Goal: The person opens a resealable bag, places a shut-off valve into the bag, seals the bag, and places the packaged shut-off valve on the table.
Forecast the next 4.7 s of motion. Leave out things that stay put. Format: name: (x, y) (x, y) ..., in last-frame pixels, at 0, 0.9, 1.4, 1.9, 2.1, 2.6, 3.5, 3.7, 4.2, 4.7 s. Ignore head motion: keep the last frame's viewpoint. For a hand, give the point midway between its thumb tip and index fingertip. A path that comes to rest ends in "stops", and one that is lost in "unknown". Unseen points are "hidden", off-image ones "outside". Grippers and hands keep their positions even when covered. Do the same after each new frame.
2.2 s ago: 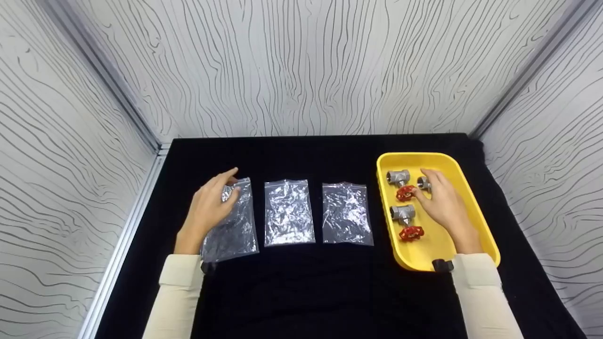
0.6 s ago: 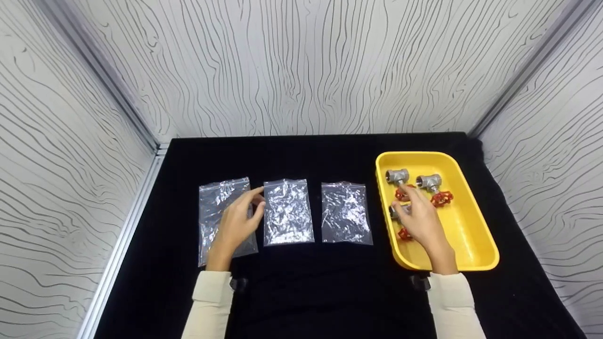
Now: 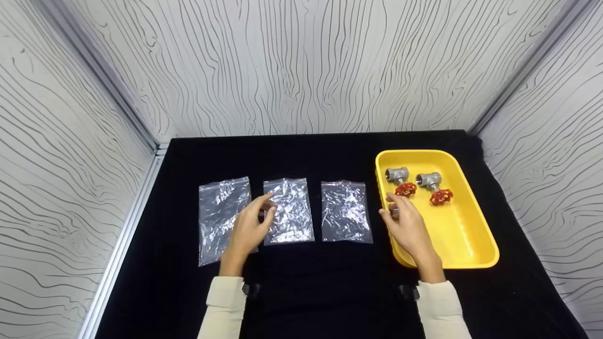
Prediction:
left hand: (282, 209) (300, 215) (310, 217) (319, 217) (323, 220) (329, 221) (327, 225) (328, 226) (325, 226) (322, 230)
right hand: (391, 210) (380, 217) (373, 220) (368, 220) (367, 221) (368, 223) (374, 224) (372, 224) (372, 221) (367, 221)

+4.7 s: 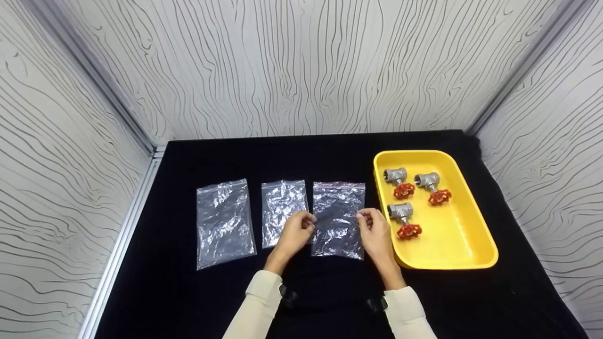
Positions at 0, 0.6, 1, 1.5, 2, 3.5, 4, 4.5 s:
small clear resealable bag: (338, 219) (335, 217) (333, 216) (332, 218) (330, 221) (333, 213) (326, 214) (325, 213)
left hand: (321, 232) (323, 219) (320, 215) (320, 216) (317, 214) (331, 206) (331, 204) (331, 210)
right hand: (366, 222) (363, 220) (362, 219) (364, 213) (362, 213) (354, 214) (342, 227) (337, 232)

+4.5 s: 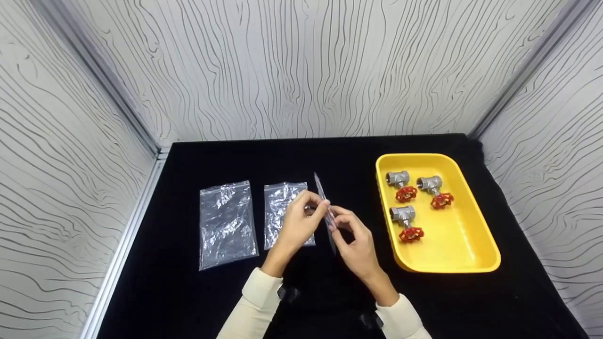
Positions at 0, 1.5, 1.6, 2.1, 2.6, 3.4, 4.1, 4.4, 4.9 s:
small clear resealable bag: (327, 215) (325, 213) (325, 213) (325, 215) (325, 217) (330, 221) (328, 222) (330, 225) (334, 228)
left hand: (333, 212) (335, 223) (334, 222) (322, 223) (314, 221) (324, 217) (335, 228) stops
right hand: (339, 234) (338, 219) (338, 219) (341, 219) (351, 219) (350, 221) (348, 223) (350, 226) (364, 226)

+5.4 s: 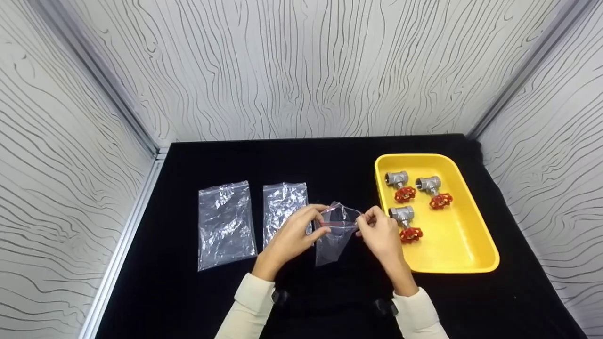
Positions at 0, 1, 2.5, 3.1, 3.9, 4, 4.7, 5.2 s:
small clear resealable bag: (334, 232) (329, 230) (318, 226) stops
metal shut-off valve with red handwheel: (406, 224) (406, 224) (406, 224) (406, 224) (405, 222) (406, 222) (407, 214) (412, 213)
left hand: (334, 235) (324, 231) (313, 230) stops
right hand: (370, 227) (392, 210) (409, 207) (407, 213) (404, 225) (404, 224) (407, 218) (414, 209)

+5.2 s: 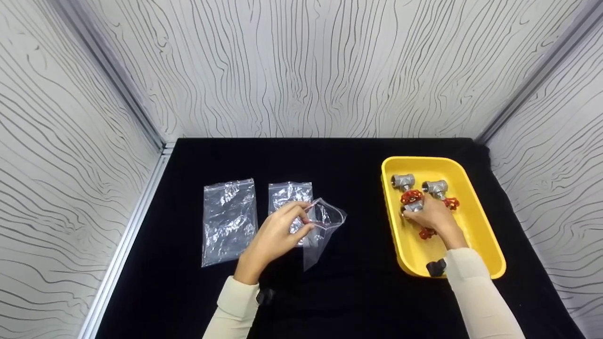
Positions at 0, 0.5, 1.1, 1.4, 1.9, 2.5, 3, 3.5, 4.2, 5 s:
metal shut-off valve with red handwheel: (418, 217) (420, 213) (420, 211) (420, 209) (421, 206) (416, 201) (409, 198) (401, 199) (385, 202) (371, 209)
left hand: (317, 233) (318, 233) (317, 233) (317, 233) (318, 233) (319, 234) (320, 234) (321, 234) (324, 235) (331, 238)
right hand: (420, 213) (421, 209) (418, 208) (418, 206) (418, 206) (413, 205) (406, 199) (400, 201) (383, 208) (368, 216)

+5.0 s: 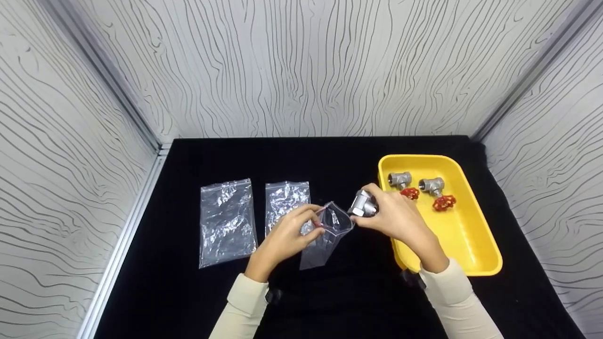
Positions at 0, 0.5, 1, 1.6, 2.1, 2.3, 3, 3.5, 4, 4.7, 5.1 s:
small clear resealable bag: (324, 234) (323, 235) (321, 237) (320, 241) (319, 245) (320, 247) (321, 247) (322, 249) (322, 250) stops
metal shut-off valve with red handwheel: (368, 207) (359, 214) (351, 219) (346, 226) (346, 229) (345, 230) (341, 234) (340, 235) (338, 235) stops
left hand: (329, 237) (331, 238) (333, 239) (335, 244) (337, 246) (338, 247) (337, 249) (337, 255) stops
right hand: (365, 215) (355, 223) (350, 231) (352, 234) (350, 237) (350, 240) (349, 246) (347, 247) (346, 245) (342, 240) (340, 238)

